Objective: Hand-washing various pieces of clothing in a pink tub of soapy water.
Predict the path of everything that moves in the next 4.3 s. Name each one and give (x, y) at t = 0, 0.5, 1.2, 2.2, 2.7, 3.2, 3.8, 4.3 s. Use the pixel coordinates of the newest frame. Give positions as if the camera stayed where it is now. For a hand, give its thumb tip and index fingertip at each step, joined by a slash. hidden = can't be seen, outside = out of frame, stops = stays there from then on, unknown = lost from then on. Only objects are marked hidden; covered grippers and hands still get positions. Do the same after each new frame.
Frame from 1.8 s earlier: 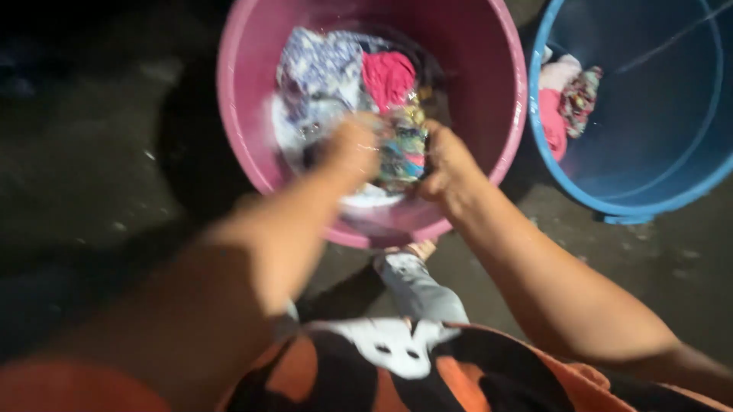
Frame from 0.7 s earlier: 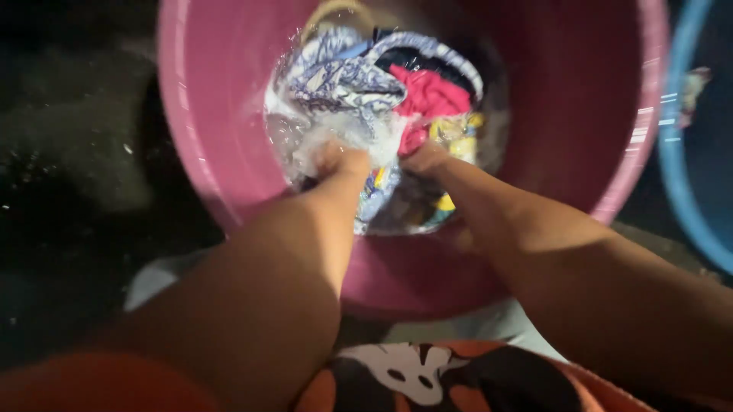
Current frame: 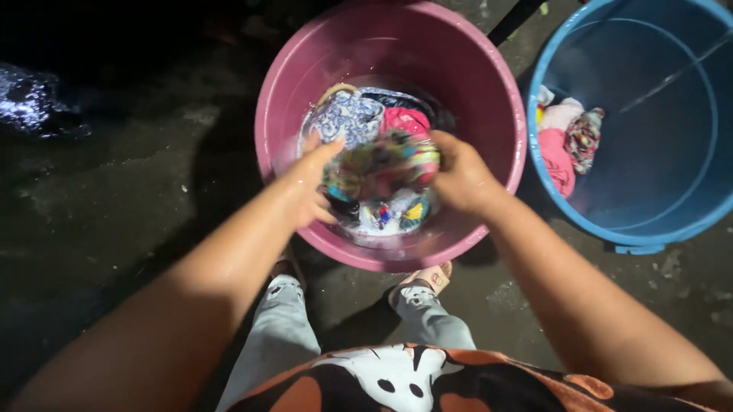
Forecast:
multicolored printed garment: (384, 166) (405, 144) (402, 122) (423, 150) (422, 189) (642, 142) (608, 139) (552, 135)
hot pink garment: (405, 121) (405, 121) (405, 121) (405, 121) (405, 121) (405, 121) (405, 121) (398, 173)
left hand: (345, 140)/(330, 132) (350, 124)/(384, 131) (297, 90)/(380, 103) (495, 211)/(497, 202) (419, 239)/(427, 227) (389, 190)/(402, 152) (351, 188)/(350, 176) (347, 116)/(360, 137)
right hand: (414, 178)/(406, 149) (478, 158)/(417, 108) (440, 76)/(437, 70) (363, 159)/(351, 166) (401, 151)/(401, 146) (618, 148)/(581, 147) (390, 158)/(399, 161) (429, 198)/(441, 200)

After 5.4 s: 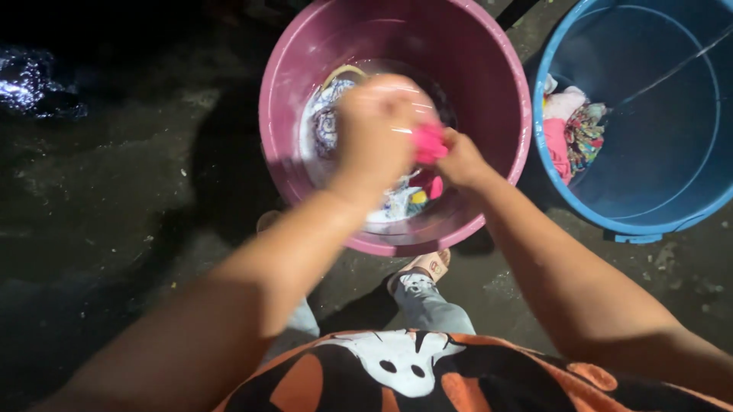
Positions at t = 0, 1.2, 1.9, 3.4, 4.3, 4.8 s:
hot pink garment: (428, 145) (350, 183) (468, 120) (350, 187) (487, 90) (511, 92)
left hand: (400, 104)/(415, 114) (345, 154)/(340, 152) (467, 135)/(453, 138) (335, 178)/(309, 153) (390, 158)/(389, 131) (495, 98)/(482, 83)
right hand: (419, 158)/(417, 143) (371, 169)/(379, 165) (470, 98)/(456, 118) (351, 188)/(355, 178) outside/(561, 22) (458, 160)/(451, 133)

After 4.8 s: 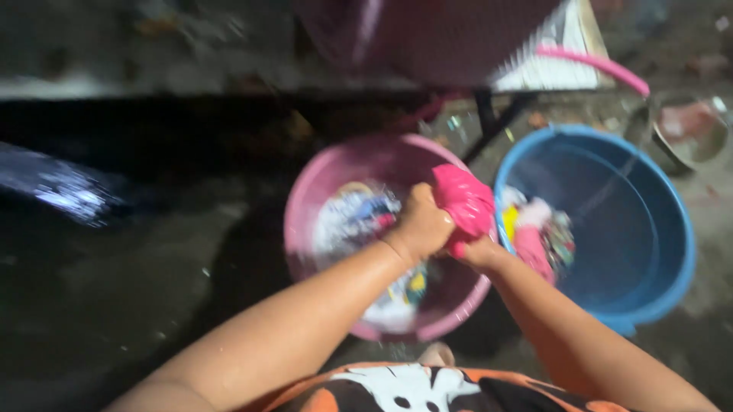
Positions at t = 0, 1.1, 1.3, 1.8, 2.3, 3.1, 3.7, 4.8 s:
hot pink garment: (464, 203) (401, 285) (449, 237) (516, 209) (500, 208) (554, 207) (471, 297) (624, 223)
left hand: (451, 207)/(442, 197) (374, 179)/(430, 196) (387, 175)/(433, 183) (463, 132)/(486, 149) (408, 156)/(426, 198) (557, 194)/(558, 160) (496, 330)/(507, 322) (397, 273)/(426, 249)
right hand: (436, 252)/(428, 232) (412, 273)/(387, 229) (466, 227)/(450, 169) (542, 164)/(482, 160) (500, 148)/(507, 145) (513, 167)/(488, 165) (435, 265)/(429, 262) (679, 231)/(656, 239)

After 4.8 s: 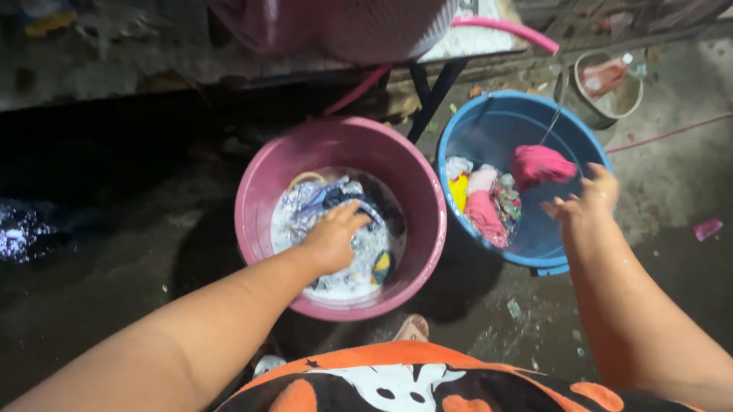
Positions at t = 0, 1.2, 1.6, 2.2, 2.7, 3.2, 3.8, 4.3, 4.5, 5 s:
hot pink garment: (541, 166) (470, 200) stops
teal, white and yellow garment: (381, 267) (350, 257) (387, 249) (346, 212) (346, 211) (355, 242) (366, 212) (357, 212) (353, 214) (342, 216)
left hand: (344, 249)/(369, 221) (330, 263)/(318, 245) (331, 234)/(344, 244) (339, 199)/(344, 203) (346, 196)/(338, 201) (368, 201)/(357, 197) (371, 186)/(367, 163) (352, 204)/(348, 190) (324, 213)/(327, 193) (294, 255)/(301, 235)
right hand: (592, 165)/(576, 176) (378, 248)/(381, 243) (434, 235)/(430, 214) (349, 201)/(334, 209) (365, 212)/(360, 203) (367, 247)/(356, 232) (367, 219)/(364, 207) (373, 189)/(367, 193) (379, 186)/(369, 190) (376, 170)/(360, 179)

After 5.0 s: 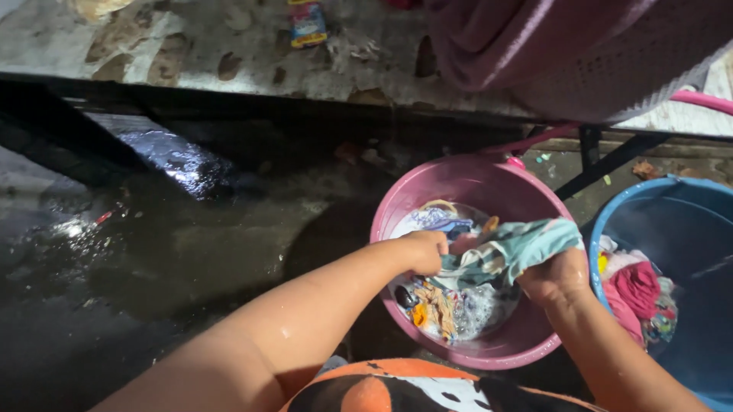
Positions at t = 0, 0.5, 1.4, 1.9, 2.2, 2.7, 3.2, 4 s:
teal, white and yellow garment: (510, 252) (574, 220) (455, 255) (432, 270) (446, 264) (462, 249) (517, 259) (502, 218)
left hand: (433, 269)/(442, 253) (447, 229)/(445, 241) (428, 266)/(406, 233) (431, 286)/(407, 258) (431, 282)/(424, 275) (444, 236)/(461, 246) (499, 245)/(517, 255) (459, 190)/(491, 204)
right hand: (545, 219)/(525, 221) (634, 196)/(594, 188) (480, 268)/(498, 252) (432, 287)/(445, 280) (452, 270)/(454, 265) (471, 262)/(470, 238) (541, 241)/(531, 235) (494, 226)/(506, 207)

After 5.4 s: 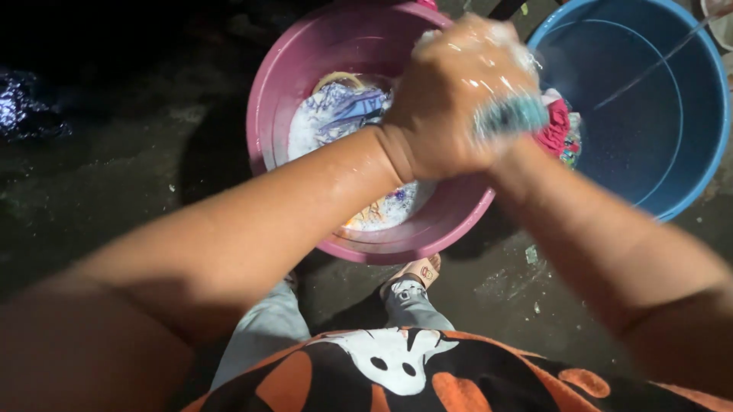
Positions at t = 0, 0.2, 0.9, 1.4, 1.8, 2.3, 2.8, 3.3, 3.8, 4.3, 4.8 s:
teal, white and yellow garment: (504, 112) (425, 125) (558, 117) (546, 139) stops
peach and orange printed garment: (369, 214) (369, 214) (369, 214) (369, 214) (336, 182) (410, 165) (355, 167) (359, 187) (359, 147) (411, 122) (420, 106)
left hand: (514, 110)/(530, 72) (483, 204)/(496, 185) (402, 174)/(425, 141) (328, 150)/(314, 135) (328, 150)/(333, 156) (445, 165)/(434, 176) (330, 158)/(311, 145) (356, 204)/(331, 181) (345, 134)/(359, 157) (386, 106)/(408, 113) (383, 67)/(415, 90)
right hand: (430, 77)/(389, 94) (380, 119)/(372, 135) (622, 89)/(594, 86) (398, 173)/(398, 170) (345, 178)/(344, 173) (409, 135)/(391, 161) (396, 177)/(378, 179) (354, 201)/(358, 200) (339, 178)/(340, 162) (440, 101)/(428, 100) (451, 87)/(443, 87)

